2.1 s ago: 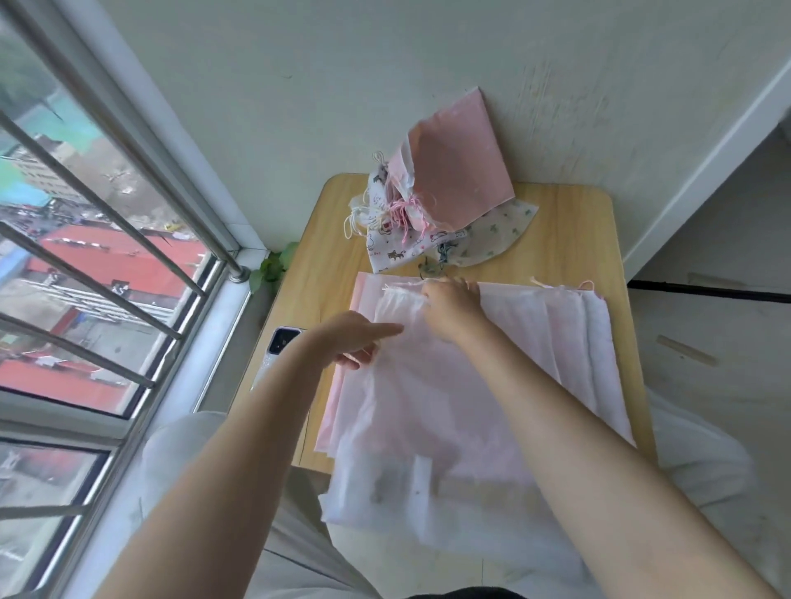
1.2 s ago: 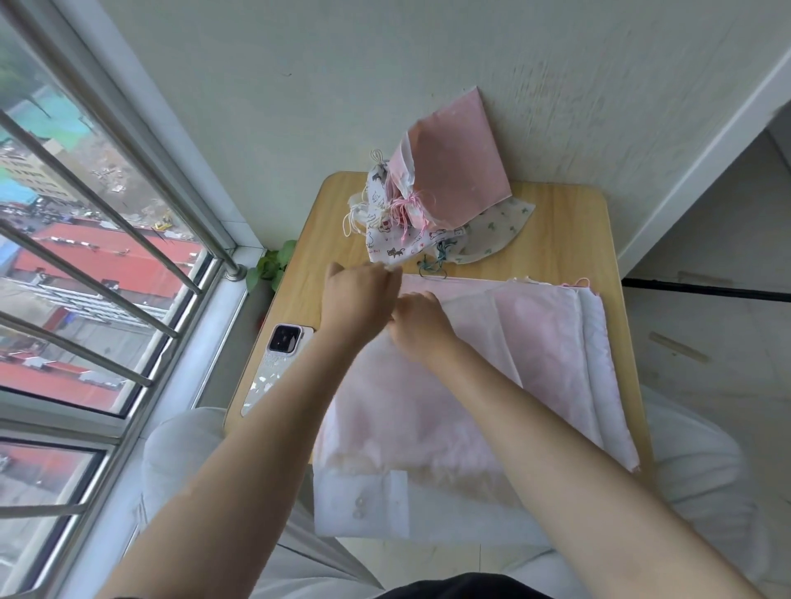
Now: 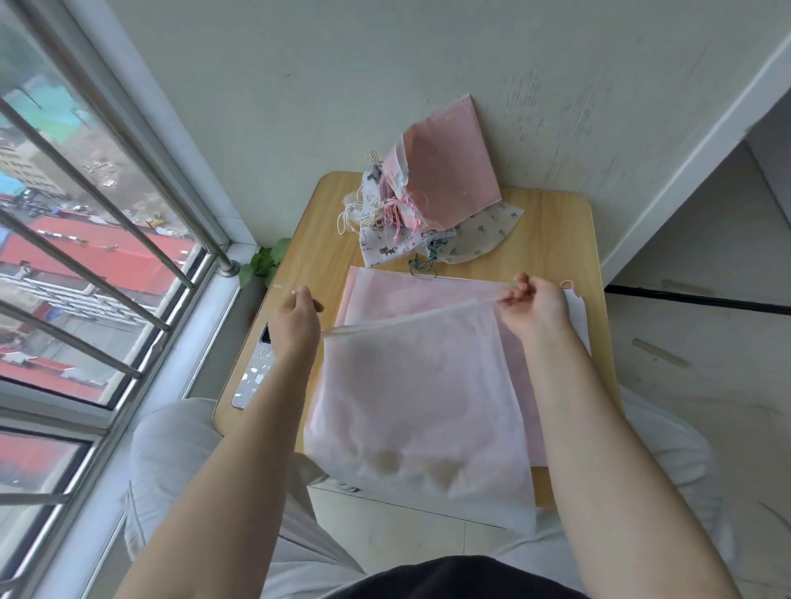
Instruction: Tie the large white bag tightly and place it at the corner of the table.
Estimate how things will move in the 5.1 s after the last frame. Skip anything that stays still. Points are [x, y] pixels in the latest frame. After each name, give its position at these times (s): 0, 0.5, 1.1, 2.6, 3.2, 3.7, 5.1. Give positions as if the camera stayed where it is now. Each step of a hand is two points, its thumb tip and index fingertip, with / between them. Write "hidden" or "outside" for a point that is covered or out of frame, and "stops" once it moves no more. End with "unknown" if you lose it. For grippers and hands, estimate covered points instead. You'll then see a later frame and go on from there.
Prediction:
translucent white drawstring bag: [418, 410] [413, 424] [419, 416] [410, 435] [408, 424] [404, 421] [414, 424]
left hand: [302, 292]/[321, 311] [325, 318]/[315, 339] [316, 296]/[318, 308] [365, 283]/[367, 270] [379, 265]/[377, 248] [392, 329]/[362, 350] [409, 316]/[414, 324]
right hand: [521, 283]/[520, 278] [477, 318]/[489, 340] [486, 288]/[486, 296] [411, 333]/[433, 374] [382, 345]/[391, 351] [400, 320]/[404, 335] [403, 335]/[406, 346]

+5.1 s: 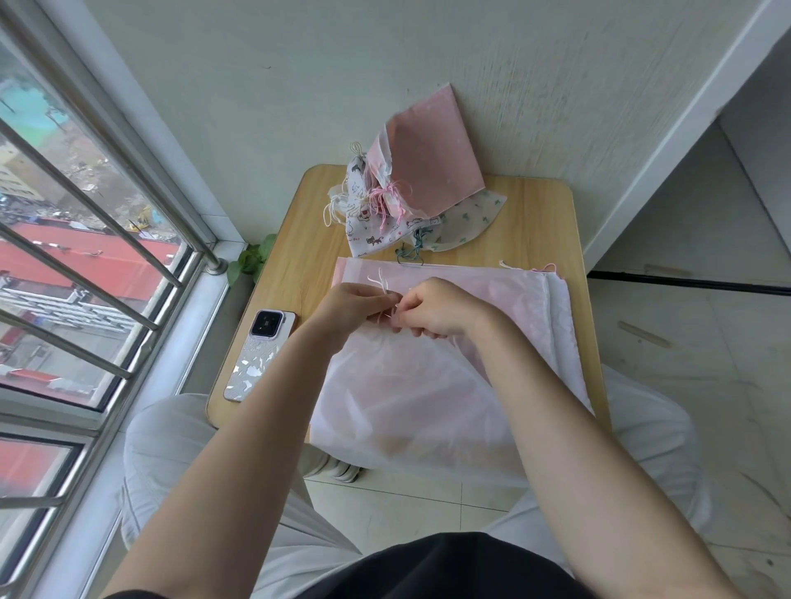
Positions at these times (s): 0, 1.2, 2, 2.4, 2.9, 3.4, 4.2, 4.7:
left hand: [397, 301]/[402, 308] [382, 300]/[381, 298] [383, 281]/[396, 288] [374, 282]/[389, 291] [378, 280]/[392, 290] [365, 283]/[380, 294] [388, 309]/[398, 310] [394, 293]/[350, 312]
right hand: [392, 320]/[395, 330] [388, 309]/[390, 310] [398, 289]/[387, 296] [428, 245]/[419, 244] [433, 277]/[412, 275] [402, 289]/[414, 304] [408, 287]/[430, 285] [410, 283]/[433, 285]

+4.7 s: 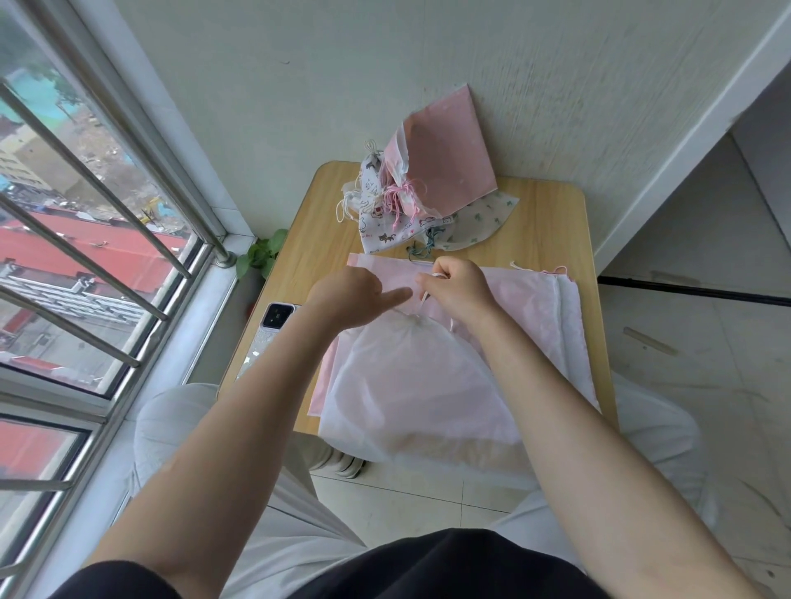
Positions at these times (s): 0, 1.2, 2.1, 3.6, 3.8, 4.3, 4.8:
left hand: [407, 289]/[363, 306] [420, 302]/[415, 320] [397, 296]/[402, 301] [402, 313]/[399, 307] [400, 309]/[396, 316] [400, 307]/[391, 309] [402, 301]/[395, 291]
right hand: [423, 280]/[446, 282] [407, 255]/[404, 265] [411, 304]/[420, 291] [411, 304]/[411, 299] [412, 304]/[410, 298] [417, 301]/[408, 301] [413, 302]/[411, 308]

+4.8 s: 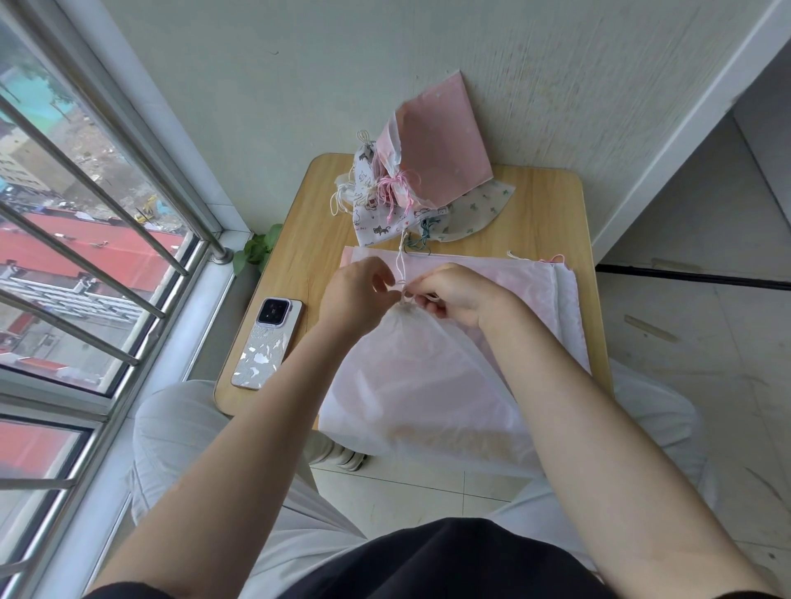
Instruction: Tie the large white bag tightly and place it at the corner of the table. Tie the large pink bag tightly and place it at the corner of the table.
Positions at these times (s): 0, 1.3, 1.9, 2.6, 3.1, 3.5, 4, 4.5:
translucent white drawstring bag: [415, 390] [416, 389] [429, 354] [421, 134] [404, 169] [400, 159] [404, 172] [404, 172]
translucent white drawstring bag: [480, 343] [480, 343] [480, 343] [480, 343] [480, 343] [480, 343] [480, 343] [458, 339]
left hand: [396, 294]/[390, 284] [370, 303]/[345, 312] [407, 249]/[385, 254] [406, 162]/[419, 116] [393, 229]/[387, 163] [378, 192]/[380, 163] [408, 264]/[412, 266] [427, 261]/[442, 243]
right hand: [408, 294]/[406, 300] [438, 284]/[444, 287] [402, 247]/[443, 254] [405, 187]/[418, 141] [403, 220]/[420, 160] [420, 191]/[430, 171] [478, 266]/[472, 260] [498, 261]/[488, 246]

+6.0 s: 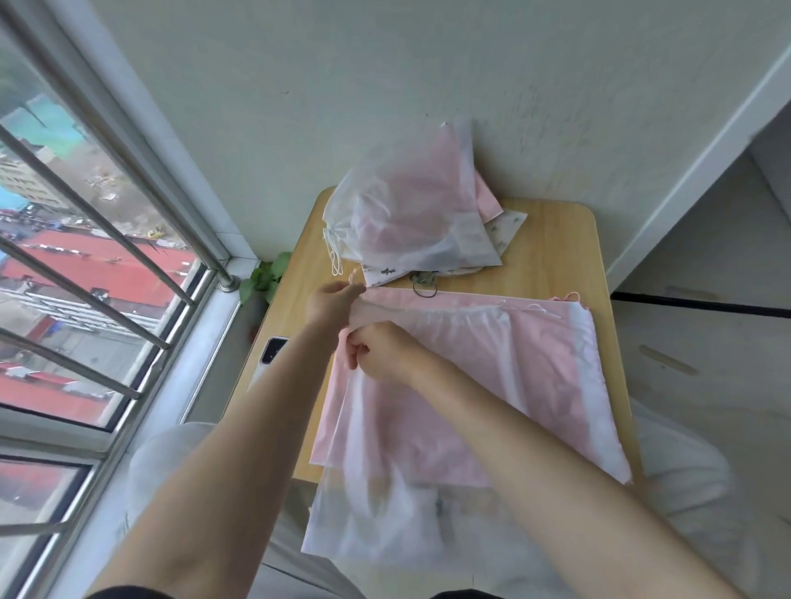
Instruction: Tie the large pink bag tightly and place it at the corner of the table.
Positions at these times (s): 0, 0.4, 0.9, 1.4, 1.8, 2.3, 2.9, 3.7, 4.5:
left hand: [366, 287]/[362, 292] [356, 275]/[361, 280] [393, 309]/[398, 327] [328, 288]/[344, 298] [274, 330]/[293, 319] [311, 290]/[323, 317] [346, 315]/[319, 350] [332, 297]/[330, 310] [396, 322]/[396, 334]
right hand: [363, 344]/[352, 366] [394, 360]/[393, 328] [504, 305]/[512, 298] [508, 291]/[506, 295] [538, 299]/[528, 293] [531, 291]/[528, 306] [498, 308]/[510, 339] [498, 315]/[502, 340] [465, 283]/[448, 292]

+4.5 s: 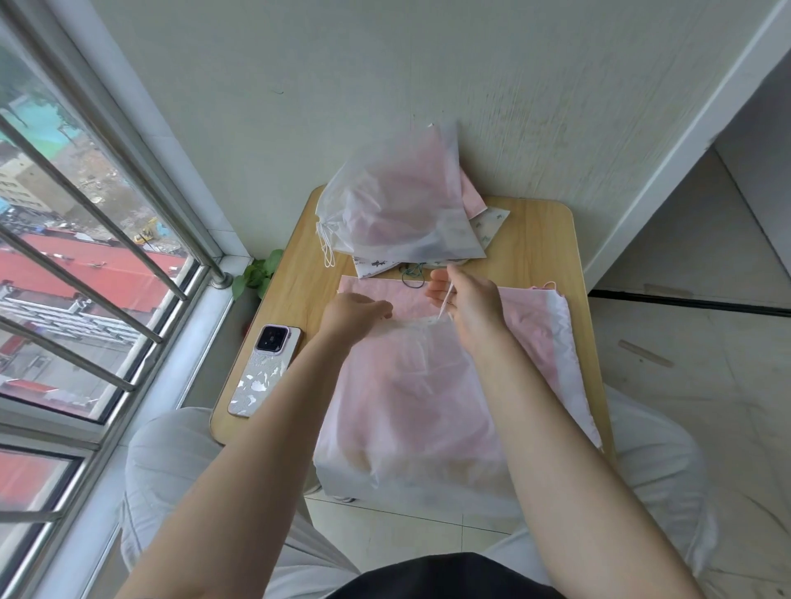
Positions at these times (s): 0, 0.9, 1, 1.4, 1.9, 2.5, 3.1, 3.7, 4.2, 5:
translucent white drawstring bag: [414, 416] [405, 414] [406, 415] [403, 420] [400, 414] stops
left hand: [386, 307]/[386, 319] [348, 307]/[358, 305] [358, 302]/[368, 302] [423, 297]/[427, 307] [393, 280]/[405, 288] [391, 273]/[405, 287] [386, 276]/[400, 285] [387, 270]/[397, 289] [381, 267]/[394, 285] [358, 276]/[347, 294]
right hand: [450, 269]/[434, 278] [466, 289]/[468, 297] [456, 282]/[453, 297] [398, 244]/[385, 264] [401, 292]/[409, 313] [400, 307]/[392, 293] [399, 292]/[387, 286] [402, 305]/[388, 306] [416, 290]/[409, 264] [402, 301]/[421, 331]

